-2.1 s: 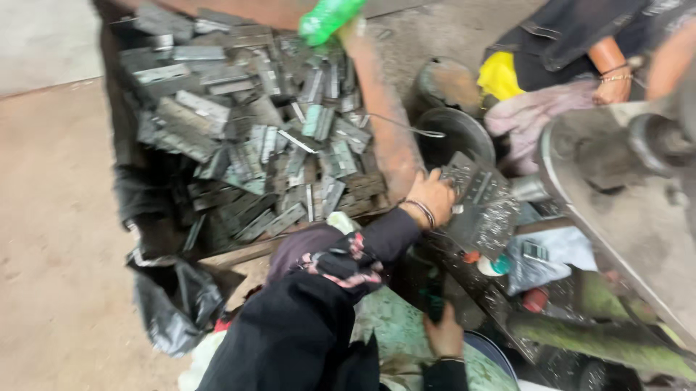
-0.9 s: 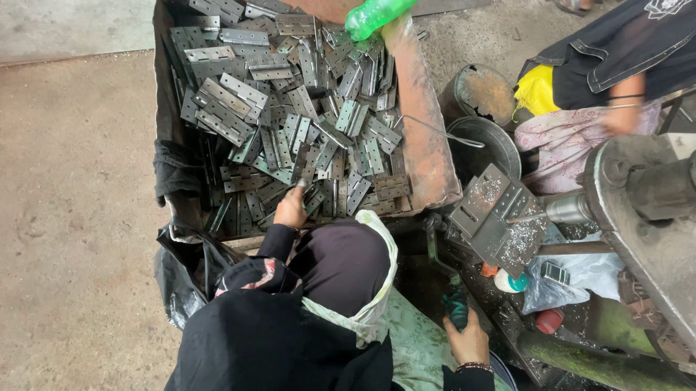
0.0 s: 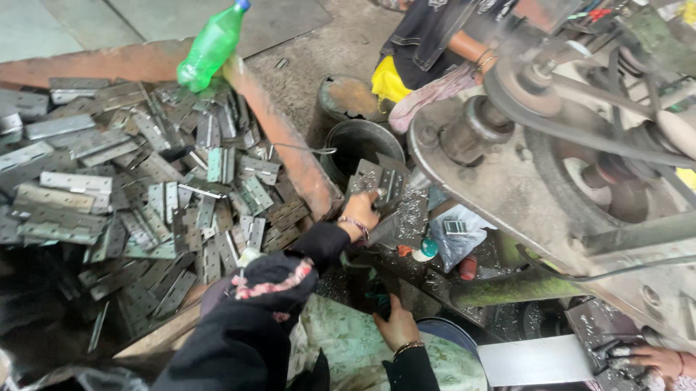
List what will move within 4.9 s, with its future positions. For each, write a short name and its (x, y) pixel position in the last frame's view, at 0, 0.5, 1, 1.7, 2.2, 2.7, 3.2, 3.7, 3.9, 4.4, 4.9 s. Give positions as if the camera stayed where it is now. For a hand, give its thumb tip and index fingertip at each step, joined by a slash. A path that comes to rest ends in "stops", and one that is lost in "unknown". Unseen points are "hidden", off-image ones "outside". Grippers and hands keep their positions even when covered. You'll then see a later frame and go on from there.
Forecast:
green-wrapped lever handle: (381, 301) (381, 300) (371, 310) (371, 305) (370, 307) (371, 307) (374, 308) (379, 303) (376, 306) (391, 330) hidden
steel butt hinge: (388, 188) (394, 184) (394, 179) (386, 166) (389, 179) (387, 174) (389, 184) (390, 218) (388, 220) (414, 222) (388, 207)
left hand: (378, 209)/(382, 191) (374, 238)/(372, 228) (376, 234)/(374, 223) (380, 217)/(377, 206) (380, 215)/(377, 206) (379, 209)/(380, 197) (377, 219)/(375, 207) (367, 254)/(368, 240) (371, 247)/(374, 233) (389, 219)/(391, 212) (375, 241)/(374, 230)
right hand: (375, 312)/(393, 291) (372, 317)/(391, 296) (367, 317)/(388, 291) (368, 319)/(386, 295) (367, 316)/(386, 295) (364, 319)/(384, 298) (368, 315)/(387, 295) (374, 315)/(391, 295) (376, 303)/(394, 288) (412, 245)/(423, 240) (381, 267)/(389, 248)

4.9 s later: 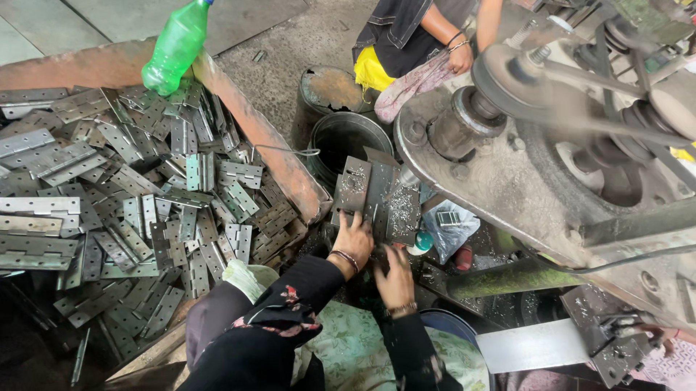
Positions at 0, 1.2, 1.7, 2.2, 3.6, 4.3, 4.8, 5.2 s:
green-wrapped lever handle: hidden (369, 315) (366, 309) (364, 316) (375, 292) (378, 293) (381, 295) (384, 294)
steel butt hinge: (377, 219) (377, 194) (377, 185) (373, 187) hidden hidden hidden hidden
left hand: (368, 245)/(367, 232) (369, 225)/(364, 219) (374, 219)/(369, 202) (376, 220)/(372, 202) (225, 308)/(266, 292) (218, 362)/(220, 337) (161, 231)/(159, 208) (290, 247)/(289, 226)
right hand: (376, 271)/(383, 251) (364, 325)/(382, 298) (363, 324)/(382, 299) (364, 321)/(382, 297) (376, 296)/(388, 275) (379, 296)/(391, 280) (380, 293)/(391, 276) (386, 294)/(397, 280)

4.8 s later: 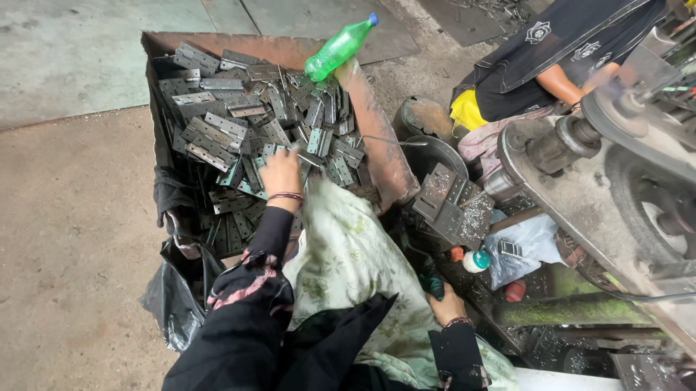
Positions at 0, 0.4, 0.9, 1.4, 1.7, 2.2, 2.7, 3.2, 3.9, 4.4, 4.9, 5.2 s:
green-wrapped lever handle: (433, 286) (435, 287) (439, 284) (430, 291) (425, 288) (422, 293) (422, 294) (425, 300) (420, 295) (405, 305) stops
dark steel butt hinge: (257, 178) (257, 178) (257, 178) (257, 178) (254, 163) (344, 157) (326, 145) (455, 208) (446, 202) (448, 199) (445, 192) (449, 190)
left hand: (291, 165)/(296, 149) (365, 221)/(368, 206) (276, 239)/(273, 218) (278, 196)/(274, 177) (274, 176)/(269, 155) (344, 172)/(347, 153) (321, 176)/(326, 157) (435, 241)/(448, 229) (428, 240)/(424, 234) (430, 238)/(429, 230) (427, 227)/(424, 222) (431, 228)/(427, 223)
right hand: (426, 293)/(438, 284) (431, 295)/(442, 290) (431, 298)/(446, 287) (424, 305)/(440, 294) (419, 305)/(435, 292) (415, 305)/(431, 291) (412, 310)/(429, 297) (413, 309)/(431, 294) (406, 308)/(425, 294) (399, 315)/(422, 301) stops

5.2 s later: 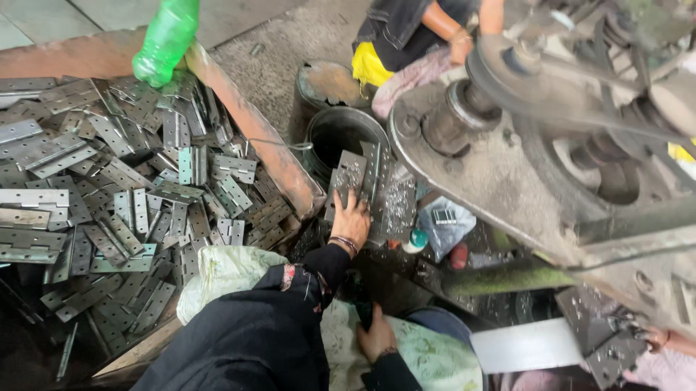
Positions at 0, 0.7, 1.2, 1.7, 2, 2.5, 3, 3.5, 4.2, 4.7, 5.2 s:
green-wrapped lever handle: (364, 313) (371, 307) (360, 306) (367, 299) (362, 301) (369, 313) (364, 301) (358, 290) (362, 283) (353, 292) (352, 293)
dark steel butt hinge: (373, 174) (376, 186) (370, 173) (365, 212) (358, 212) (389, 218) (363, 211) (362, 200) (363, 191) (365, 189) (365, 183)
left hand: (366, 220)/(361, 213) (370, 218)/(366, 206) (370, 203)/(370, 191) (353, 248)/(353, 236) (357, 242)/(357, 233) (361, 216)/(362, 203) (363, 232)/(362, 218) (360, 234)/(359, 220) (361, 216)/(356, 206) (363, 221)/(360, 210) (363, 215)/(361, 206)
right hand: (358, 322)/(376, 295) (356, 321)/(373, 297) (361, 312)/(380, 286) (361, 311)/(378, 290) (361, 295)/(378, 279) (391, 238)/(402, 231) (367, 247)/(370, 225) (359, 302)/(374, 273) (358, 299)/(375, 281) (352, 305)/(370, 280) (354, 303)/(372, 282)

